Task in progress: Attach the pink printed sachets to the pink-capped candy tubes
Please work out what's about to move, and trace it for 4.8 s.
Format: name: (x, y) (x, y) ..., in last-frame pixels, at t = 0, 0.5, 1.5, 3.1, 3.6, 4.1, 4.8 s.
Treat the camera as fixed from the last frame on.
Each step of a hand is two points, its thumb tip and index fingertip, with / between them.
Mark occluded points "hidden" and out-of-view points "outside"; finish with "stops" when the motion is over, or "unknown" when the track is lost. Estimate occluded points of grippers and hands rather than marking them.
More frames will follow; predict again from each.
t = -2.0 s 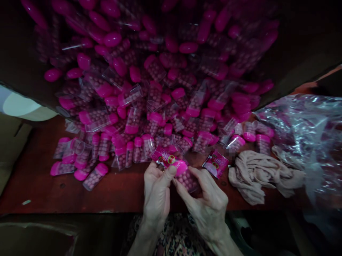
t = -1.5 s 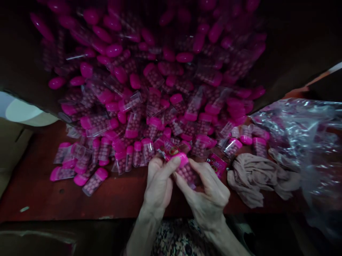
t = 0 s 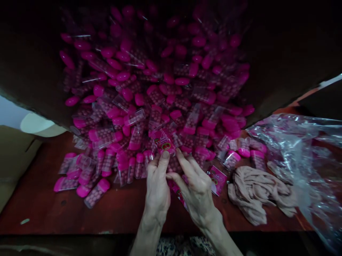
pink-capped candy tube: (171, 161) (169, 168) (167, 176) hidden hidden hidden hidden
pink printed sachet: (165, 144) (161, 151) (162, 163) hidden hidden hidden hidden
left hand: (168, 150)/(170, 152) (165, 157)/(166, 158) (166, 164)/(168, 171) unknown
right hand: (172, 170)/(175, 149) (168, 181)/(172, 163) (165, 189)/(172, 173) (218, 191)/(219, 183) (257, 202)/(251, 204) (257, 201)/(263, 192) (195, 194)/(190, 193)

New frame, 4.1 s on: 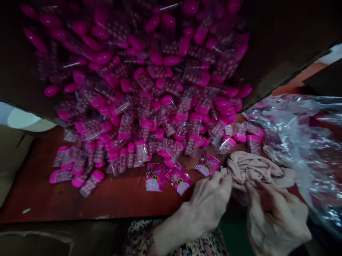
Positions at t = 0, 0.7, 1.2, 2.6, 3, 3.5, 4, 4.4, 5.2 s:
pink-capped candy tube: hidden hidden hidden (178, 157) (176, 168) (177, 171) (178, 171) (178, 172) (173, 166)
pink printed sachet: (180, 179) (173, 178) (176, 175) (156, 152) (158, 152) (164, 152) (172, 150) (173, 150) (173, 155)
left hand: (221, 190)/(236, 179) (161, 179)/(164, 175) (173, 173)/(172, 173) (145, 146)/(142, 149) (150, 146)/(146, 148) (156, 145)/(154, 146) (169, 151)/(163, 142) (175, 156)/(177, 150) (173, 161)/(177, 161)
right hand: (247, 183)/(253, 174) (186, 180)/(181, 179) (177, 180)/(178, 181) (174, 156)/(175, 160) (172, 176)/(174, 178) (176, 180)/(172, 181) (178, 178)/(173, 178) (176, 179)/(169, 177) (169, 178)/(168, 174)

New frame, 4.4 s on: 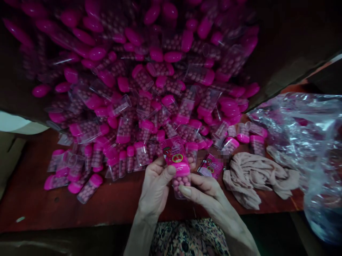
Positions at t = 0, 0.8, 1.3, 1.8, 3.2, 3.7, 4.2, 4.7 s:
pink-capped candy tube: (182, 180) (176, 172) (176, 173) (174, 174) hidden hidden hidden hidden
pink printed sachet: (175, 154) (174, 158) (173, 164) (172, 169) hidden hidden hidden hidden
left hand: (179, 164)/(181, 156) (176, 167)/(181, 167) (176, 173)/(176, 174) (181, 181)/(183, 182) unknown
right hand: (180, 187)/(172, 184) (172, 186)/(171, 181) (176, 178)/(184, 192) (180, 182)/(189, 197) (210, 178)/(206, 175) (243, 192)/(242, 186) (256, 188)/(256, 178) (183, 184)/(181, 180)

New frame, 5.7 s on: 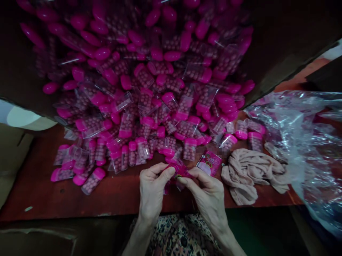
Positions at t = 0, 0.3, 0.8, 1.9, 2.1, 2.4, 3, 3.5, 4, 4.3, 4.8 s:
pink-capped candy tube: hidden hidden hidden hidden hidden hidden hidden hidden (165, 147) (177, 158) (177, 165)
pink printed sachet: (177, 171) (173, 168) (171, 167) (165, 169) (166, 170) (164, 170) (162, 169) (152, 168) (139, 167) (136, 164) (146, 162)
left hand: (175, 167)/(174, 167) (171, 162)/(169, 165) (166, 165)/(163, 159) (160, 166)/(155, 163) (160, 166)/(155, 165) (158, 163)/(156, 164) (162, 173)/(162, 162) (149, 167)/(146, 164) (135, 165)/(131, 164) (131, 162)/(128, 162) (142, 161)/(140, 161)
right hand: (180, 176)/(181, 178) (179, 170)/(177, 179) (178, 168)/(172, 168) (174, 170)/(168, 170) (174, 171)/(169, 170) (173, 171)/(168, 170) (174, 169)/(168, 173) (176, 158)/(173, 153) (165, 147)/(169, 143) (183, 161)/(191, 157) (182, 172)/(192, 164)

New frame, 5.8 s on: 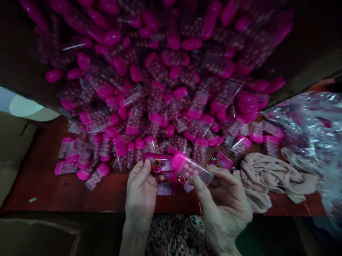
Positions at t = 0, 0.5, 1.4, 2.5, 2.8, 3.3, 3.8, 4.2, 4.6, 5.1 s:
pink-capped candy tube: (191, 169) (195, 169) (188, 172) (185, 177) (188, 177) (204, 179) (194, 185) (191, 183) (190, 182) (188, 181)
pink printed sachet: (159, 164) (162, 163) (171, 171) (167, 173) (169, 173) (165, 171) (166, 170) (163, 166) (167, 162) (168, 160)
left hand: (151, 159)/(150, 160) (151, 158)/(152, 160) (167, 168)/(169, 164) (166, 166)/(162, 166) (166, 167)/(162, 166) (163, 166)/(159, 165) (164, 165)/(160, 164) (169, 163)/(156, 151) (177, 165)/(173, 159) (181, 165)/(179, 159)
right hand: (197, 178)/(211, 171) (203, 174)/(212, 168) (183, 176)/(180, 178) (191, 180)/(192, 170) (191, 180)/(192, 175) (207, 188)/(216, 183) (199, 193)/(207, 186) (198, 192)/(204, 188) (194, 191)/(201, 187) (191, 189)/(196, 182)

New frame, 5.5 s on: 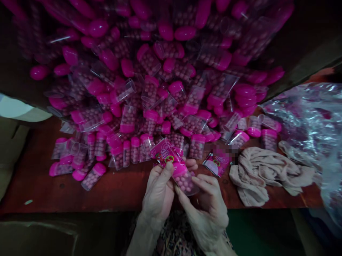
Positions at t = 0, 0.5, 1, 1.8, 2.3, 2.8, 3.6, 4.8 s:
pink-capped candy tube: (184, 179) (186, 180) (185, 180) (181, 174) (183, 174) (181, 174) (187, 176) (177, 182)
pink printed sachet: (166, 155) (171, 157) (172, 158) (166, 152) (166, 153) (164, 154) (173, 156) (162, 162)
left hand: (172, 160)/(182, 160) (185, 167)/(189, 164) (186, 169)/(192, 169) (173, 165)/(179, 157) (174, 163)/(179, 157) (173, 166)/(176, 160) (184, 170)/(187, 164) (178, 170)/(179, 163)
right hand: (182, 186)/(191, 178) (185, 186)/(193, 178) (182, 186)/(190, 178) (180, 183)/(187, 172) (185, 180)/(189, 172) (181, 181)/(186, 171) (184, 181)/(191, 172) (175, 186)/(181, 178)

